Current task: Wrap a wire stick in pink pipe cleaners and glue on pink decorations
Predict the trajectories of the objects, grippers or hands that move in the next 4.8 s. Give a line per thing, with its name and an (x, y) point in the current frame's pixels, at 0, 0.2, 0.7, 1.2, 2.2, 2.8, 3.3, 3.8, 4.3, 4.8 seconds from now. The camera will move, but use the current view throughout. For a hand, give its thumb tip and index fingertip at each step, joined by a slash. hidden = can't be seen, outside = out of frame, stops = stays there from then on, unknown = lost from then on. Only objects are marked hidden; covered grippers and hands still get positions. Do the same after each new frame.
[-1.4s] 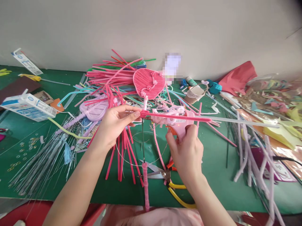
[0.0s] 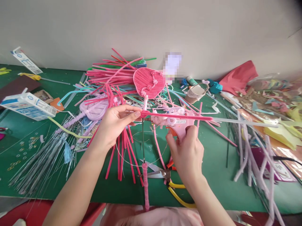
pink hot glue gun: (179, 121) (179, 121) (178, 123) (180, 121) (179, 121) (180, 121) (179, 123) (182, 124) (176, 122) (188, 129)
right hand: (170, 133)/(183, 137) (170, 133)/(183, 138) (169, 134)/(183, 138) (171, 133)/(184, 137) (171, 134)/(182, 137) (171, 134)/(183, 138) (171, 135)/(183, 139) (171, 135)/(185, 140) (168, 133)/(181, 137) (178, 137)/(194, 144)

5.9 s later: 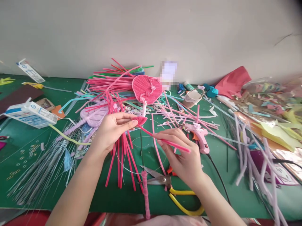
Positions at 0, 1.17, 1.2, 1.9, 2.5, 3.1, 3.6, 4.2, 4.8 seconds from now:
wire fan frame with pink pipe cleaner wrapping: (141, 138) (143, 140) (143, 140) (143, 141) (139, 142) (144, 140) (146, 142) stops
left hand: (142, 123)/(138, 118) (145, 127)/(143, 119) (145, 127)/(143, 118) (147, 128)/(145, 120) (142, 130)/(140, 124) (149, 129)/(146, 122) (149, 130)/(148, 124) (146, 132)/(146, 125) (148, 130)/(148, 126)
right hand: (162, 142)/(153, 139) (157, 112)/(155, 117) (156, 112)/(154, 116) (153, 113)/(150, 115) (148, 115)/(147, 117) (153, 112)/(151, 112) (148, 120)/(147, 121) (145, 126)/(145, 135) (151, 127)/(148, 132)

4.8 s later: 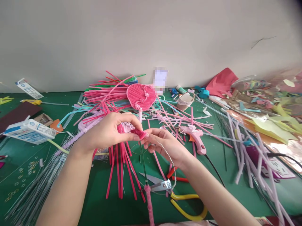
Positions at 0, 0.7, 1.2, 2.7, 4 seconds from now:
wire fan frame with pink pipe cleaner wrapping: (142, 149) (145, 148) (144, 148) (148, 147) (149, 154)
left hand: (142, 137)/(142, 134) (139, 128)/(143, 128) (141, 133)/(139, 128) (152, 136)/(152, 128) (146, 145)/(154, 140)
right hand: (144, 135)/(143, 139) (148, 137)/(149, 140) (147, 142)/(143, 142) (163, 133)/(157, 137) (162, 140)/(156, 143)

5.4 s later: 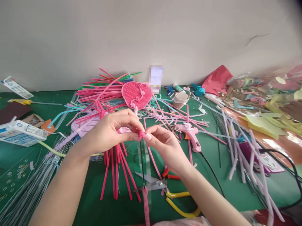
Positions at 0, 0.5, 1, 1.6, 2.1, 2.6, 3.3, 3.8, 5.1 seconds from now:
wire fan frame with pink pipe cleaner wrapping: (142, 149) (140, 146) (147, 144) (147, 146) (142, 145) (142, 144) (145, 144) (147, 144) (146, 135)
left hand: (144, 137)/(144, 134) (135, 126)/(136, 128) (142, 131)/(143, 125) (143, 133)/(141, 130) (139, 131)/(135, 132) (139, 131)/(136, 134) (141, 130)/(139, 131) (143, 132)/(146, 126) (145, 131)/(140, 132)
right hand: (145, 134)/(145, 138) (150, 133)/(150, 132) (161, 132)/(149, 126) (157, 124)/(148, 134) (152, 141)/(152, 143) (145, 155)/(141, 156) (152, 139)/(147, 138) (153, 131)/(148, 137) (145, 154)/(134, 144)

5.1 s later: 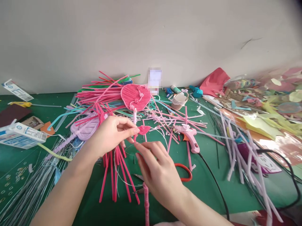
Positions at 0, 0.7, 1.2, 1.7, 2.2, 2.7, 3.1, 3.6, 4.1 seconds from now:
wire fan frame with pink pipe cleaner wrapping: (143, 137) (145, 145) stops
pink hot glue gun: (189, 135) (189, 134) (208, 127) (183, 139) stops
left hand: (143, 132)/(138, 134) (144, 136)/(138, 133) (142, 140)/(137, 131) stops
right hand: (142, 155)/(132, 146) (181, 140)/(195, 138) (192, 140)/(206, 140) (174, 146)/(185, 156) (173, 147)/(185, 158) (173, 147)/(186, 158) (173, 147)/(185, 158) (173, 148)/(185, 158) (174, 149)/(187, 160)

